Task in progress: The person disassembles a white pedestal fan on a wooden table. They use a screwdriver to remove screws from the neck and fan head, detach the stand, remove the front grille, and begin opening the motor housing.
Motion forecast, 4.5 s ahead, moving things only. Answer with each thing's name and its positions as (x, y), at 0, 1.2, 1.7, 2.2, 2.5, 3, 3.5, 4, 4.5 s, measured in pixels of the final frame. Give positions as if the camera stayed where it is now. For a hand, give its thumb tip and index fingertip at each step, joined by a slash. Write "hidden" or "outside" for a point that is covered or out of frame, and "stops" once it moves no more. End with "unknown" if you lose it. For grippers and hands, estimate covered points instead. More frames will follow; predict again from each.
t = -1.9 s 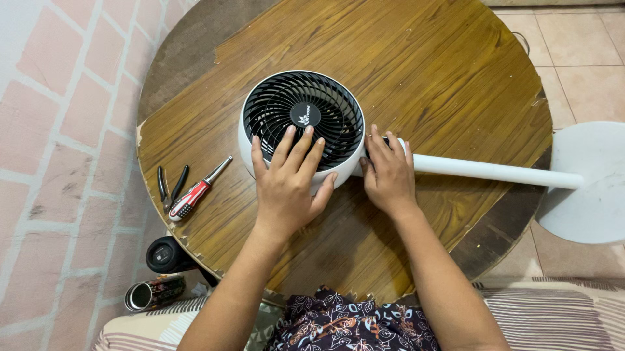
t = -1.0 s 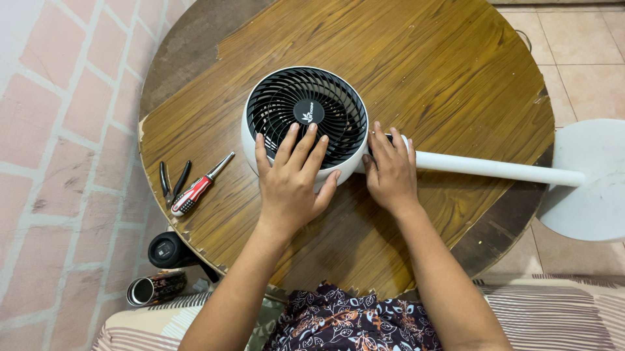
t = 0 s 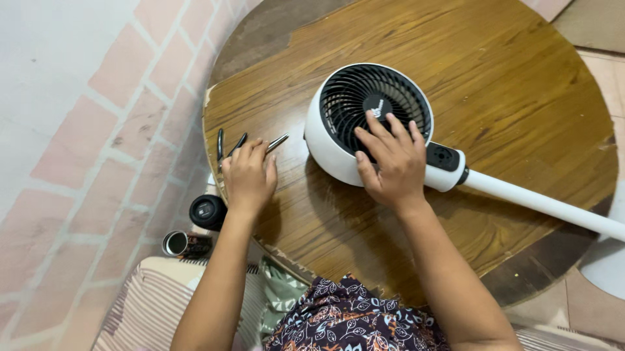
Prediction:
white pedestal fan: (437, 164) (444, 160) (460, 151) (469, 143) (445, 152) (426, 159) (408, 161) (395, 161) (396, 158)
red and white handled screwdriver: (251, 159) (312, 139) (432, 172) (489, 172) (516, 165) (490, 181) (471, 186) (457, 188) (460, 194)
left hand: (273, 158)/(267, 143) (317, 153)/(307, 132) (442, 179)/(436, 149) (446, 151)/(453, 131) (429, 153)/(437, 135) (393, 150)/(404, 137) (374, 154)/(388, 153) (374, 163)/(378, 155) (411, 185)/(420, 154)
right hand: (357, 153)/(358, 129) (374, 163)/(396, 132) (438, 183)/(428, 148) (443, 188)/(487, 160) (482, 166)/(507, 152) (459, 178)/(483, 171) (441, 182)/(464, 177) (427, 185)/(451, 175) (429, 194)/(461, 169)

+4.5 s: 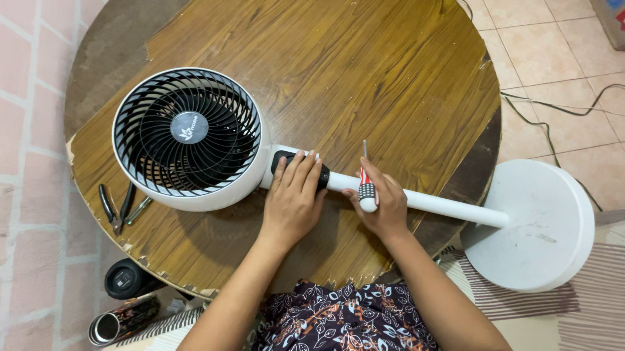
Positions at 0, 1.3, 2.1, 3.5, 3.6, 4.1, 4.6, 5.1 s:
red and white handled screwdriver: (367, 183) (357, 171) (343, 160) (345, 171) (345, 170) (331, 192) (341, 173) (336, 174)
left hand: (322, 189)/(318, 158) (322, 193)/(318, 163) (325, 179)/(324, 172) (325, 183)/(321, 178) (323, 183)/(321, 177) (319, 184)/(319, 173) (323, 183)/(321, 177) (326, 182)/(321, 178)
right hand: (342, 191)/(362, 158) (327, 168)/(347, 166) (328, 168)/(345, 134) (333, 185)/(343, 152) (333, 185)/(339, 150) (333, 213)/(314, 190) (325, 183)/(345, 153) (337, 187)/(328, 155)

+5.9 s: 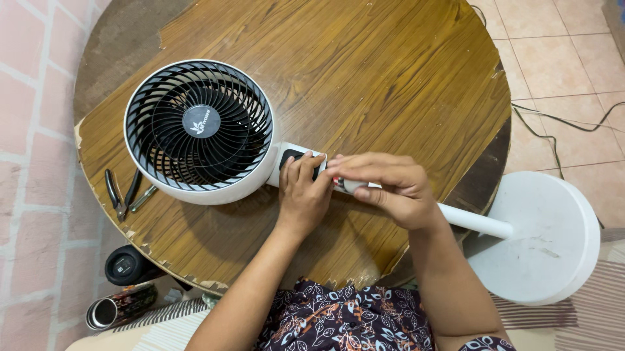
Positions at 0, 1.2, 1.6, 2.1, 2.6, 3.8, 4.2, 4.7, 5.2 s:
red and white handled screwdriver: (347, 181) (357, 172) (348, 182) (349, 174) (352, 171) (354, 174) (353, 174) (356, 172) (358, 169)
right hand: (354, 196)/(341, 178) (355, 181)/(367, 159) (366, 185)/(343, 177) (346, 180)/(355, 158) (348, 182)/(358, 151) (376, 179)/(359, 166) (354, 184)/(362, 161) (370, 172)/(353, 154) (375, 170)/(365, 150)

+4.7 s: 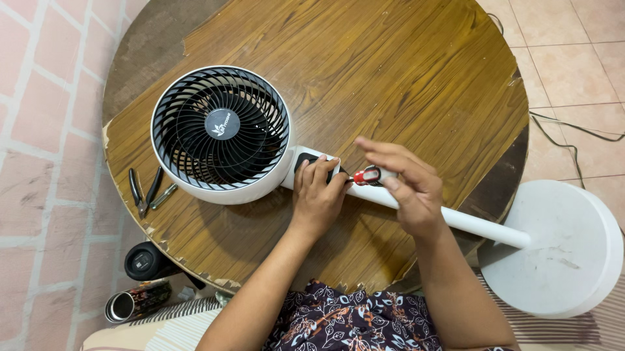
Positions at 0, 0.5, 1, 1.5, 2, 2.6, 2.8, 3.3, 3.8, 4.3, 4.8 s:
red and white handled screwdriver: (369, 176) (371, 173) (369, 177) (369, 181) (366, 180) (373, 176) (375, 178) (372, 181) (373, 185) (376, 181) (368, 190)
right hand: (384, 177)/(367, 158) (388, 174)/(378, 154) (370, 189)/(380, 161) (387, 188)/(370, 169) (373, 188)/(371, 173) (360, 169)/(388, 147) (371, 174)/(376, 156) (357, 192)/(363, 145) (372, 194)/(363, 165) (364, 184)/(386, 143) (383, 209)/(360, 176)

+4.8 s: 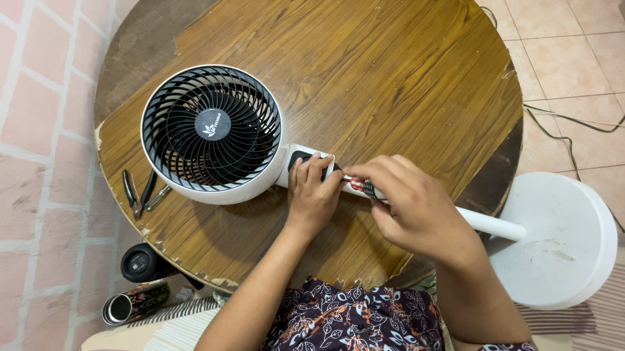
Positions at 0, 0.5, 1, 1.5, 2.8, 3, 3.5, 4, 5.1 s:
right hand: (378, 204)/(354, 172) (365, 168)/(386, 150) (376, 204)/(349, 168) (369, 177)/(383, 152) (351, 203)/(353, 159) (367, 179)/(387, 172) (356, 203)/(355, 159) (371, 199)/(358, 166) (357, 193)/(374, 153)

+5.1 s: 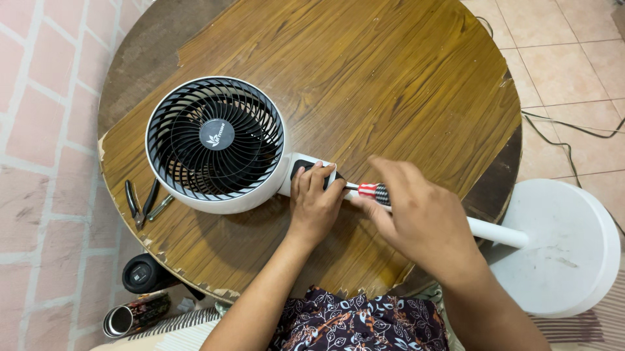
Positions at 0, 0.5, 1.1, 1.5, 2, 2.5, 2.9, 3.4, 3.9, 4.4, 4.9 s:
red and white handled screwdriver: (373, 192) (369, 193) (371, 187) (375, 188) (369, 192) (373, 190) (373, 191) (377, 193) (381, 197) (382, 198) (404, 154)
right hand: (362, 202)/(378, 161) (382, 211)/(361, 174) (388, 206)/(369, 169) (363, 194)/(386, 154) (390, 208)/(362, 175) (374, 203)/(378, 170) (365, 205)/(379, 162) (389, 209)/(376, 178) (382, 200)/(388, 176) (393, 207)/(391, 198) (404, 161)/(409, 150)

